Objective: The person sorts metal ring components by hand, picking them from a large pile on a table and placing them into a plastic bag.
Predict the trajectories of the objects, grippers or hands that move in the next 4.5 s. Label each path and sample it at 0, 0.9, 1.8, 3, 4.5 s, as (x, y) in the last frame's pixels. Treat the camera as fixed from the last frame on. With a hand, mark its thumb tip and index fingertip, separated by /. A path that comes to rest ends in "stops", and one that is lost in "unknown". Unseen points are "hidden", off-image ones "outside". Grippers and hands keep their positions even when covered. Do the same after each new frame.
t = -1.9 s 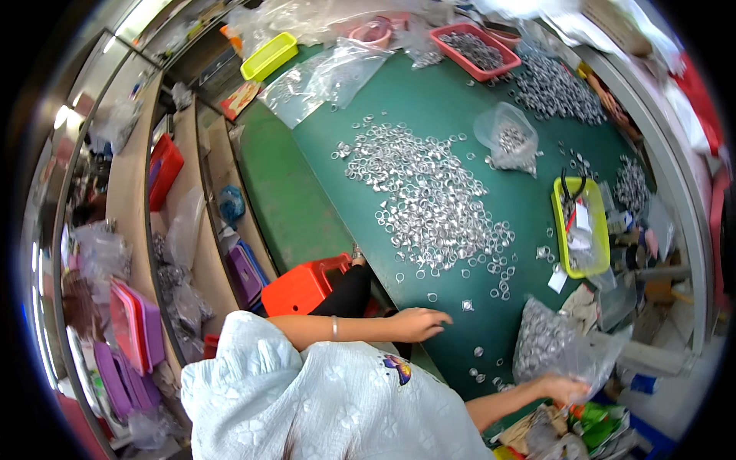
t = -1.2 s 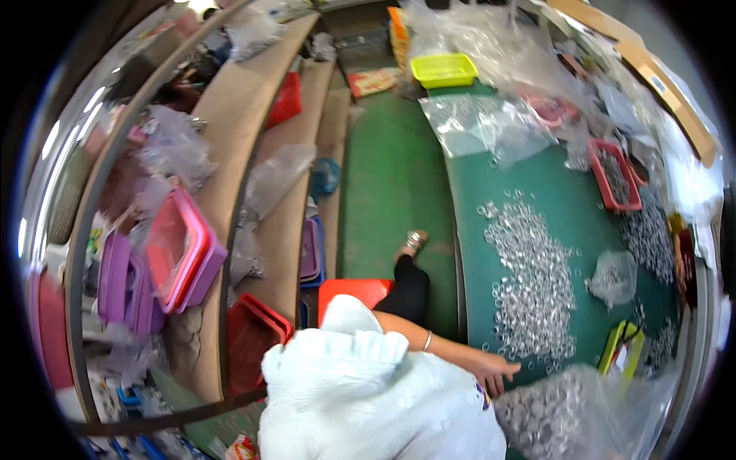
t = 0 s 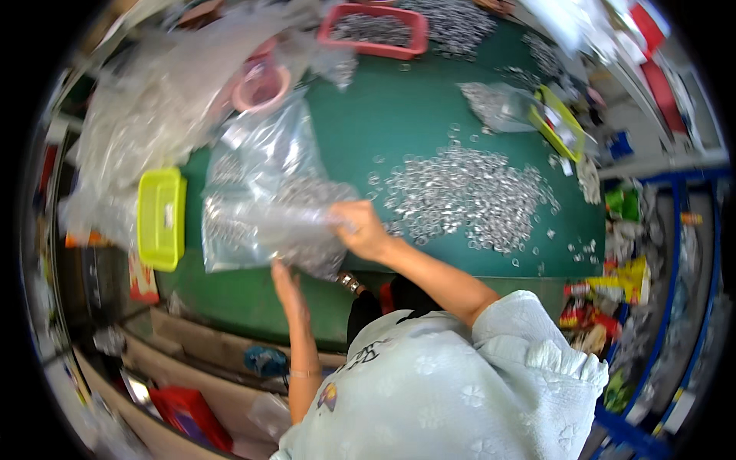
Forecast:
large clear bag full of metal rings: (301, 224) (318, 218) (307, 235) (298, 300) outside
left hand: (276, 266)/(278, 259) (265, 255)/(233, 233) (299, 284)/(247, 265) (275, 315)/(263, 308) outside
right hand: (329, 225)/(331, 221) (386, 233)/(389, 228) (343, 229)/(351, 201) (251, 215)/(235, 205) outside

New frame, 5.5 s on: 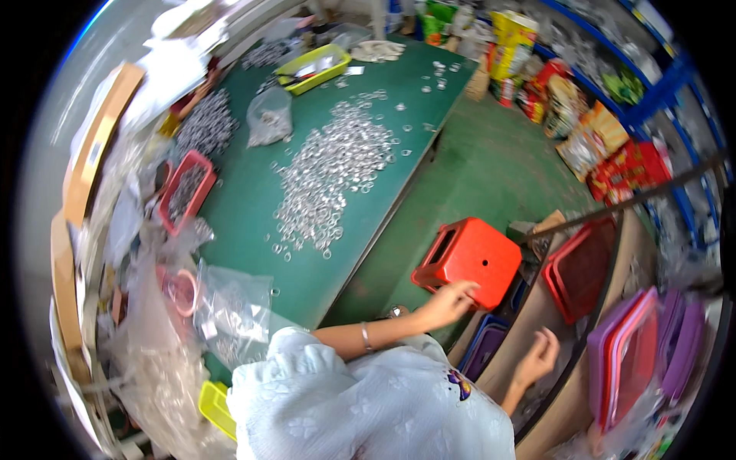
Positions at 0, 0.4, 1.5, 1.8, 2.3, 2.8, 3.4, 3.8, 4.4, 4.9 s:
empty clear plastic bag: (236, 297) (236, 297) (236, 297) (236, 297) (236, 297) (236, 297) (230, 294) (192, 250) (219, 225) (240, 210)
red plastic stool: (471, 262) (471, 262) (464, 292) (469, 287) (448, 305) (408, 293) (394, 301) stops
left hand: (470, 301)/(476, 287) (347, 268)/(318, 257) (447, 280)/(451, 297) (445, 276)/(454, 290) (415, 286)/(416, 295) (402, 301)/(398, 301) (284, 288)/(266, 296) (278, 283)/(260, 290) (283, 284)/(271, 286) (281, 283)/(271, 278)
right hand: (544, 337)/(545, 331) (442, 238)/(440, 234) (379, 183)/(363, 170) (370, 169)/(355, 157) (370, 172)/(357, 161) (303, 248)/(284, 250) (228, 267)/(231, 265) (199, 217)/(207, 222) (197, 189)/(199, 197) (272, 205)/(272, 210)

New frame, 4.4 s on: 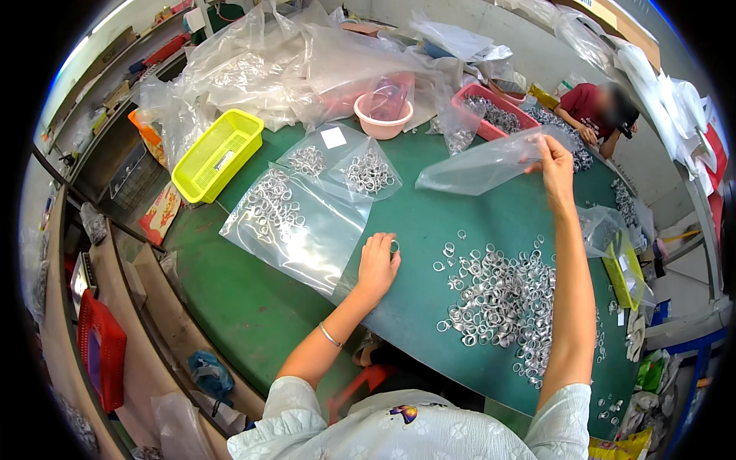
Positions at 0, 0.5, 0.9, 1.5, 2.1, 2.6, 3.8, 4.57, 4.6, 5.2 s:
empty clear plastic bag: (483, 164) (490, 193) (482, 201) stops
small bag of rings with white label: (342, 161) (342, 161) (342, 161) (342, 161) (340, 166) (342, 138) (365, 161) stops
silver metal ring: (394, 246) (412, 252) (399, 259) hidden hidden hidden hidden hidden hidden hidden
left hand: (395, 252)/(394, 235) (406, 257)/(409, 240) (398, 265)/(401, 249) (350, 222)/(341, 216) (334, 141)/(332, 149) (296, 115)/(293, 124) (447, 294)/(453, 274) (518, 375)/(521, 378) (520, 372)/(522, 378) (522, 358)/(535, 365)
right hand: (540, 137)/(526, 139) (498, 239)/(491, 237) (439, 251)/(433, 245) (385, 200)/(380, 183) (389, 173)/(396, 176) (377, 116)/(379, 126) (537, 351)/(551, 341) (551, 371)/(555, 369) (541, 379)/(545, 376) (566, 366)/(565, 365)

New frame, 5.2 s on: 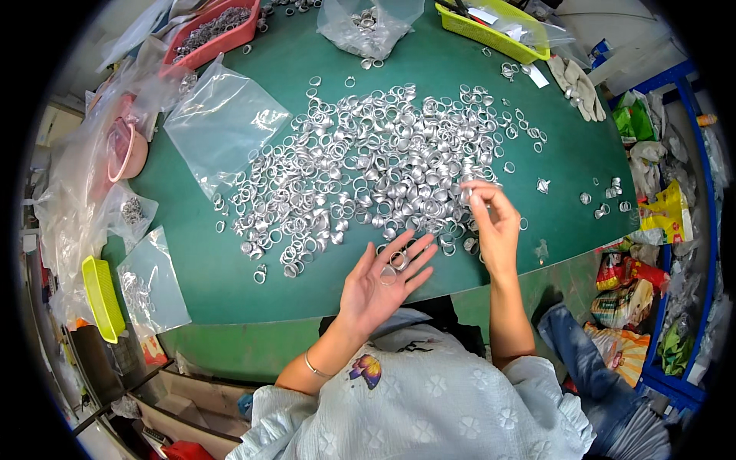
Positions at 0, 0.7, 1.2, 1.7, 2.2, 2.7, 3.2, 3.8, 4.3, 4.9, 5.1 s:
silver metal ring with broad face: hidden hidden hidden hidden (333, 282) (203, 266) stops
handful of silver rings: hidden hidden hidden hidden hidden hidden hidden (230, 268) (267, 251) (247, 263) (250, 263)
left hand: (374, 242)/(414, 231) (374, 253)/(407, 239) (366, 250)/(403, 239) (379, 282)/(411, 244) (341, 277)/(342, 256) (207, 274)/(200, 259) (285, 297)/(302, 291) (227, 264)/(230, 264) (269, 257)/(265, 246) (259, 252)/(259, 242) (271, 225)/(263, 222)
right hand: (470, 200)/(468, 199) (437, 214)/(444, 208) (411, 277)/(402, 253) (428, 254)/(425, 230) (420, 249)/(404, 242) (393, 254)/(378, 252) (285, 258)/(277, 251) (266, 202)/(256, 191) (264, 215)/(267, 204) (286, 177)/(272, 164) (264, 202)/(267, 190)

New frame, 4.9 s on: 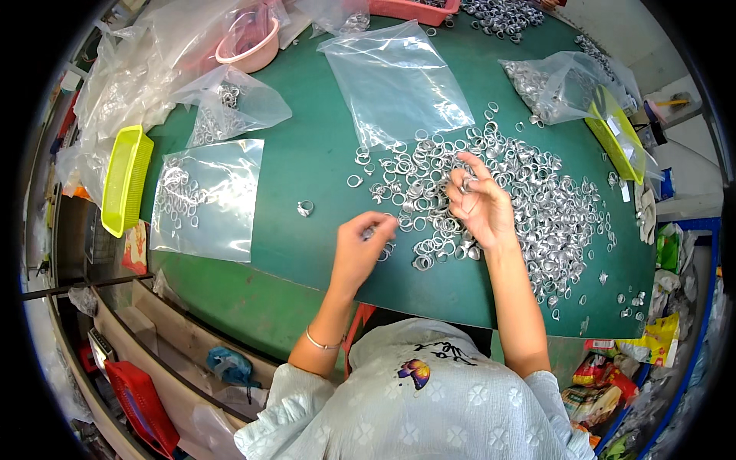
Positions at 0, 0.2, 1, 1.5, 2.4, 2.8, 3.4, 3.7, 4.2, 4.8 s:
handful of silver rings: (369, 233) (374, 235) (394, 241) (432, 279) (442, 310) (444, 303) (485, 280) (501, 281) (506, 285) (545, 202)
left hand: (393, 229)/(393, 219) (404, 208)/(397, 201) (390, 213)/(405, 211) (432, 254)/(455, 243) (442, 284)/(457, 292) (439, 277)/(460, 272) (482, 251)/(507, 251) (503, 255)/(526, 250) (512, 268)/(533, 257) (556, 179)/(558, 180)
right hand: (474, 180)/(461, 160) (415, 184)/(422, 175) (440, 202)/(448, 203) (443, 271)/(442, 261) (500, 291)/(508, 272) (500, 294)/(496, 289) (534, 291)/(534, 282) (521, 300)/(534, 281) (561, 288)/(547, 277) (548, 288)/(548, 282)

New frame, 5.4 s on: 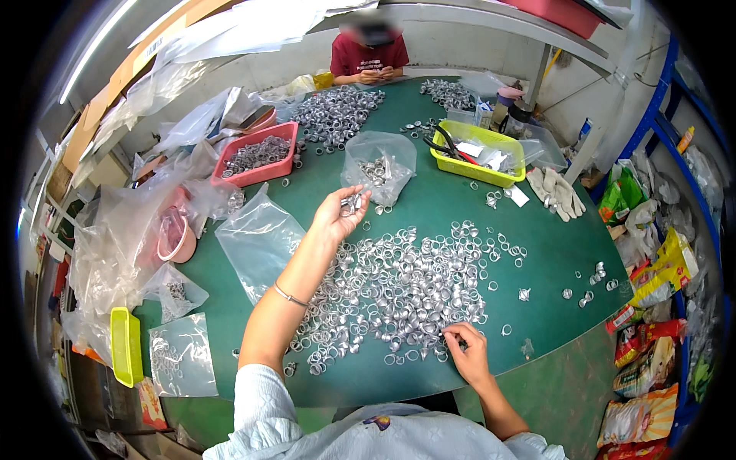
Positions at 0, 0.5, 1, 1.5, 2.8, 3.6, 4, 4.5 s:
partly filled clear bag of rings: (378, 167) (377, 171) (380, 185) (381, 182) (383, 188) stops
handful of silver rings: (351, 204) (332, 187) (328, 211) (346, 164) (329, 160) (326, 216) (358, 306) (409, 340)
left hand: (355, 187)/(361, 187) (348, 181)/(340, 189) (342, 203)/(342, 213) (358, 182)/(348, 174) (346, 165)/(343, 167) (336, 202)/(344, 205) (351, 287)/(367, 289) (406, 324)/(421, 327)
right hand: (447, 339)/(447, 332) (403, 240)/(395, 207) (403, 217)/(407, 216) (375, 239)/(374, 236) (399, 214)/(386, 201) (395, 163)/(388, 170) (400, 180)/(391, 181) (390, 186)/(392, 189)

